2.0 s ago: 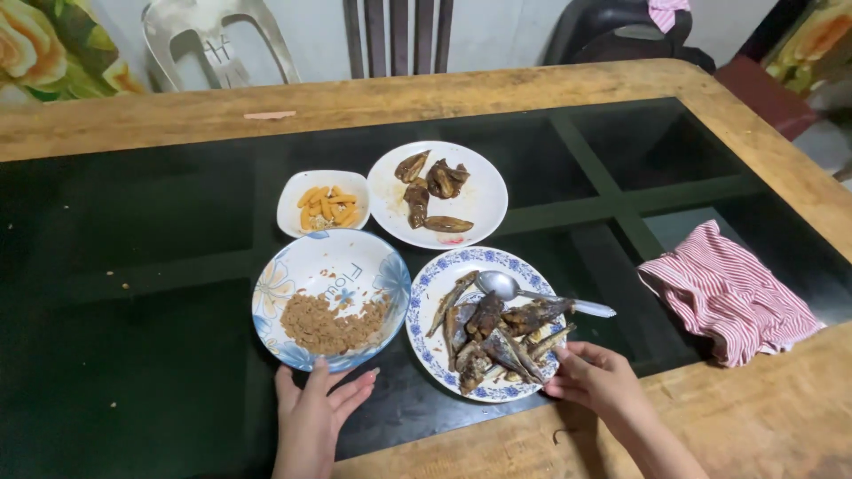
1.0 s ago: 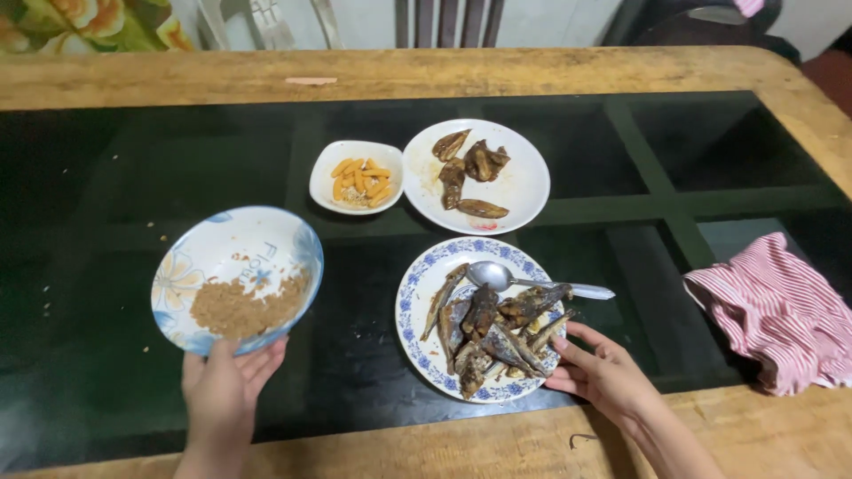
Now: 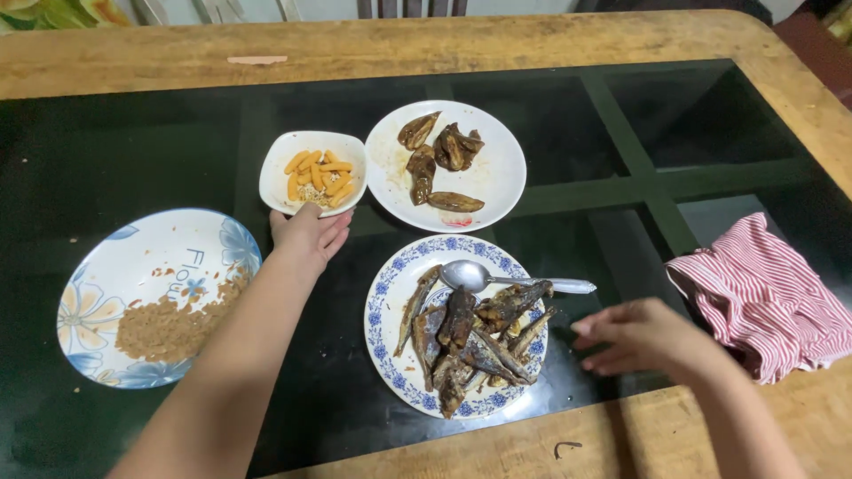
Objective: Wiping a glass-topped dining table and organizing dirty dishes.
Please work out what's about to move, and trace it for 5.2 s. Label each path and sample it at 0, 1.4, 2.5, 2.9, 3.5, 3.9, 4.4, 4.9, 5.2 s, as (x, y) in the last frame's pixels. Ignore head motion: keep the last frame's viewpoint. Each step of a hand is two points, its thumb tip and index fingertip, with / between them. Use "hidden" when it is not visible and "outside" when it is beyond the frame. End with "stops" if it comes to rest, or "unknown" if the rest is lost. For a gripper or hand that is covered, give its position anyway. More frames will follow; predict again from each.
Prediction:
blue floral bowl of minced food: (157, 298) (157, 298) (157, 298) (157, 298) (144, 305) (13, 268) outside outside outside
blue-rimmed plate of fried fish with spoon: (457, 326) (457, 326) (457, 326) (457, 326) (457, 326) (457, 326) (435, 338) (443, 330) (310, 287)
small white square bowl of pasta: (313, 173) outside outside hidden hidden hidden hidden hidden hidden
white plate of fried eggplant: (445, 165) (361, 67) outside outside stops
left hand: (316, 208)/(302, 198) outside outside unknown
right hand: (584, 314)/(577, 324) (426, 132)/(429, 129) outside outside (249, 319)/(264, 302) (314, 388)/(316, 376) (457, 422)/(449, 415) (453, 403)/(456, 409) (327, 372)/(345, 343)

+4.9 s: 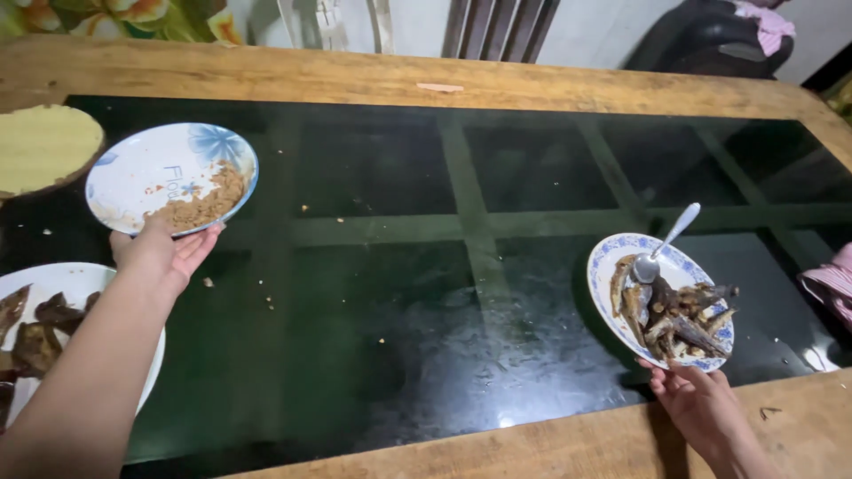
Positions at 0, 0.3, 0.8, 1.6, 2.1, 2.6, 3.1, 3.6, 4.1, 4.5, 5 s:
blue floral bowl of minced food: (173, 180) (120, 184) (115, 173) outside (21, 109) (21, 109) (21, 109) (21, 109) (21, 109) (21, 109) hidden
blue-rimmed plate of fried fish with spoon: (660, 303) (562, 263) (333, 200) (175, 193) (150, 201) (167, 176) stops
red and white striped cloth: (831, 283) (831, 283) (831, 283) (831, 283) (831, 283) (831, 283) (831, 283) outside outside (733, 344) outside
left hand: (163, 213)/(144, 207) (120, 221)/(111, 209) (85, 219)/(75, 205) outside/(5, 177) outside/(30, 170) (317, 339)/(322, 318) (552, 344)/(549, 331) (672, 333)/(671, 330) (669, 319)/(664, 323) (653, 344)/(635, 312) (743, 396)/(737, 347)
right hand: (675, 360)/(672, 367) (591, 328)/(594, 308) (372, 245)/(380, 227) (215, 222)/(228, 202) (191, 227)/(198, 225) (499, 253)/(479, 248) (776, 311)/(749, 308) (839, 297)/outside (756, 341)/(750, 295) (650, 396)/(633, 335) (717, 415)/(719, 366)

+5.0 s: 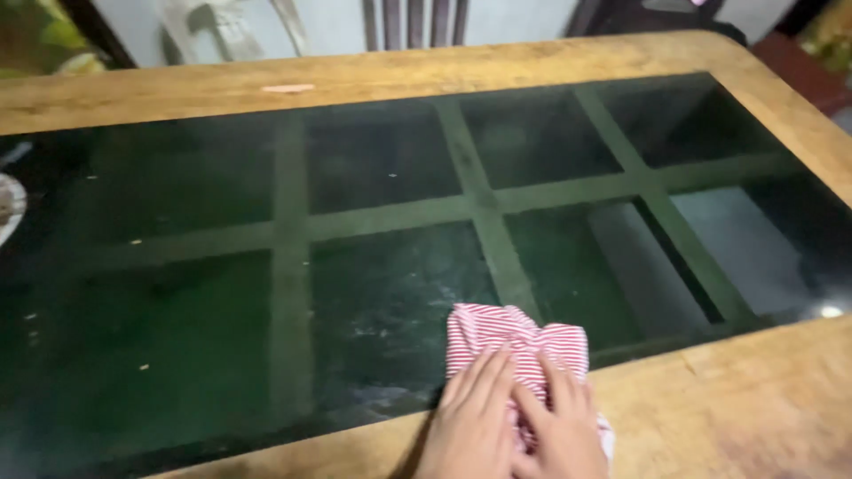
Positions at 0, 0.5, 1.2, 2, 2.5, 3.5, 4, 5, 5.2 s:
red and white striped cloth: (522, 377) (614, 291) (555, 119) (703, 275) (697, 253) (619, 155) (724, 295) (505, 145) (502, 133)
left hand: (510, 415)/(509, 357) (625, 309)/(585, 264) (543, 114)/(528, 98) (686, 305)/(657, 263) (668, 279)/(647, 239) (603, 173)/(586, 146) (683, 331)/(660, 295) (480, 150)/(470, 129) (486, 144)/(475, 121)
right hand: (510, 435)/(515, 377) (607, 366)/(610, 319) (539, 141)/(538, 114) (678, 325)/(662, 296) (662, 289)/(650, 267) (599, 194)/(587, 172) (686, 350)/(658, 319) (485, 170)/(478, 150) (489, 161)/(480, 142)

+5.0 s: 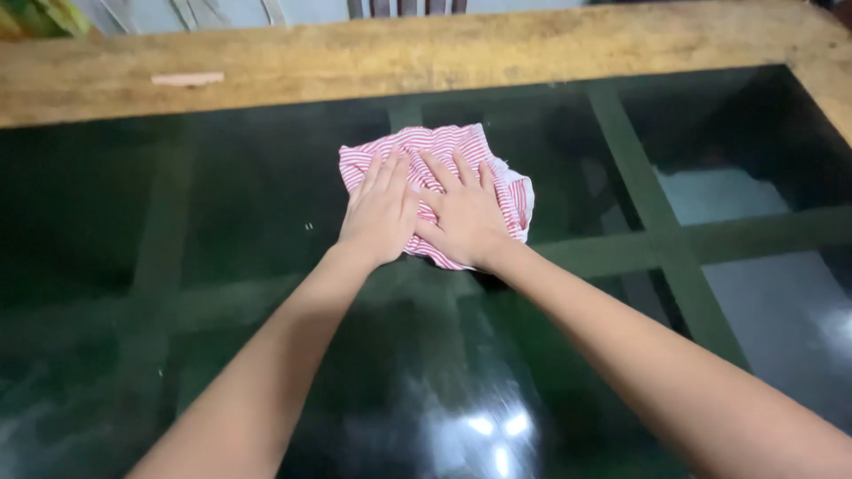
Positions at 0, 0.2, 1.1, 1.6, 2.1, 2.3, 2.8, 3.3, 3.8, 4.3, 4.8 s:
red and white striped cloth: (437, 194) (436, 174) outside (521, 265) (486, 180) (496, 180) (569, 319) outside (635, 195) (591, 105) (753, 269)
left hand: (413, 188)/(404, 152) (422, 179)/(412, 140) outside (497, 269)/(486, 219) (462, 167)/(453, 135) (474, 176)/(467, 144) (547, 338)/(537, 281) outside/(689, 464) (612, 202)/(600, 160) (578, 105)/(564, 78) (735, 292)/(730, 241)
right hand: (413, 222)/(409, 187) (422, 208)/(415, 174) outside (502, 313)/(494, 265) (464, 206)/(460, 163) (476, 214)/(471, 171) (552, 383)/(541, 326) outside (627, 239)/(613, 204) (585, 137)/(573, 104) (739, 321)/(718, 282)

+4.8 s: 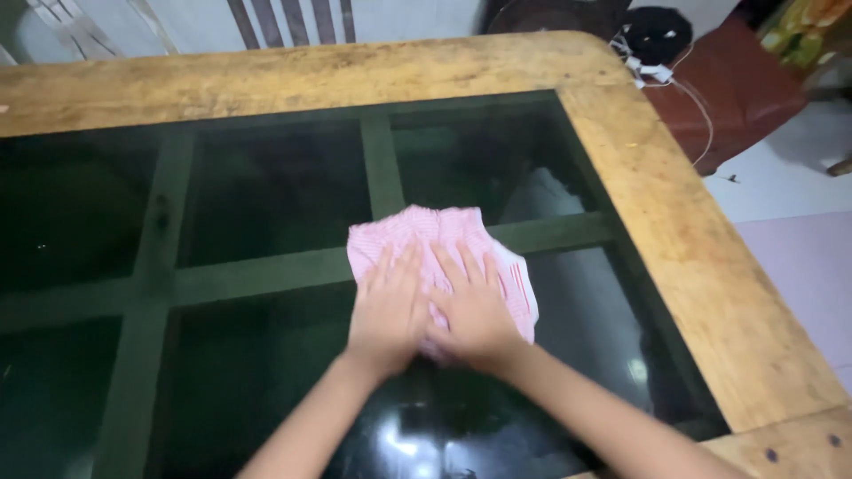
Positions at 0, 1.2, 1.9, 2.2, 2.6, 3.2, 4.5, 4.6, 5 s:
red and white striped cloth: (439, 279) (537, 144) (610, 188) (741, 322) (617, 373) (680, 166) (695, 332) (653, 372) (439, 478)
left hand: (421, 300)/(417, 255) (528, 143)/(519, 117) (598, 188)/(592, 160) (712, 326)/(717, 285) (468, 401)/(451, 351) (415, 378)/(383, 333) (399, 376)/(372, 330) (395, 378)/(368, 331) (285, 409)/(275, 355)
right hand: (424, 325)/(420, 292) (530, 166)/(522, 144) (596, 215)/(596, 187) (693, 347)/(707, 308) (587, 420)/(575, 365) (655, 173)/(670, 155) (640, 356)/(659, 313) (592, 412)/(604, 362) outside

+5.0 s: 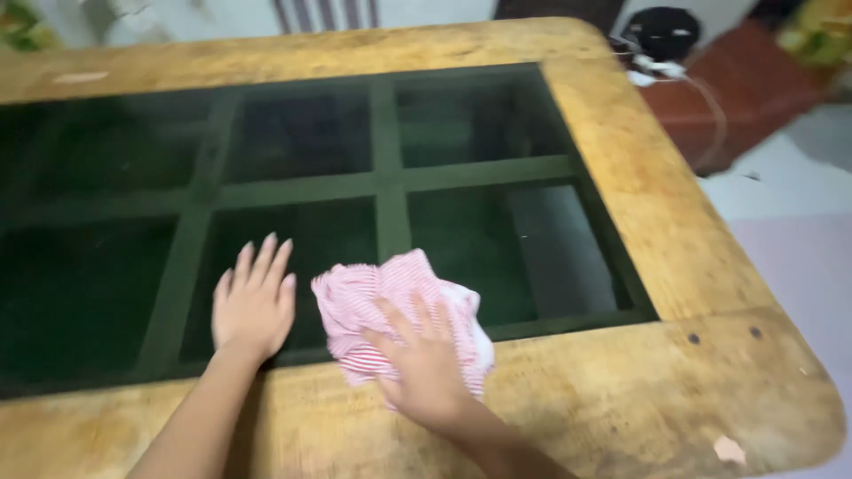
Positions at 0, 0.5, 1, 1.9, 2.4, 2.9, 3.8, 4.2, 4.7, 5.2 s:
red and white striped cloth: (402, 326) (630, 243) (384, 317) (375, 219) (421, 173) (457, 137) (523, 209) (487, 124) (388, 224) (417, 296)
left hand: (292, 283)/(286, 244) (287, 286)/(274, 247) (277, 288)/(273, 248) (296, 289)/(284, 246) (286, 286)/(278, 244) (291, 282)/(283, 241) (293, 286)/(282, 242) (313, 285)/(278, 238) (317, 282)/(280, 235) (311, 278)/(280, 238)
right hand: (376, 381)/(361, 333) (573, 242)/(596, 218) (352, 355)/(342, 310) (344, 253)/(354, 213) unknown

